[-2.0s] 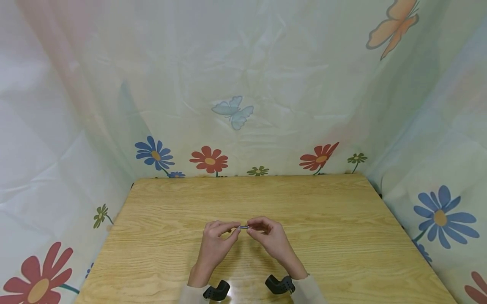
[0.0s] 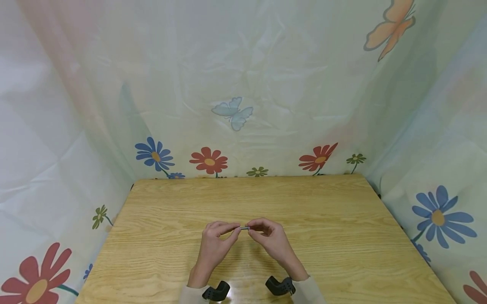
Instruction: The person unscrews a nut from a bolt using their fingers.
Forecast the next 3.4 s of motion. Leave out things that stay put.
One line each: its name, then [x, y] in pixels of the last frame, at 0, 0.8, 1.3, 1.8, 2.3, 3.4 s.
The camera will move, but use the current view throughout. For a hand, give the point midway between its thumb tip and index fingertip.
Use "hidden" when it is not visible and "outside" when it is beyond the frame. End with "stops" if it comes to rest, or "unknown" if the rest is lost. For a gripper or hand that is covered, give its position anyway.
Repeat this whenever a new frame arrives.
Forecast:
metal bolt: [243, 228] [243, 228] [243, 228] [239, 224] [240, 223] [246, 239]
small metal nut: [249, 228] [249, 228] [251, 227] [256, 219] [259, 218] [255, 237]
left hand: [250, 229] [252, 229] [251, 229] [248, 226] [249, 225] [256, 239]
right hand: [258, 228] [259, 227] [260, 226] [265, 219] [268, 218] [264, 237]

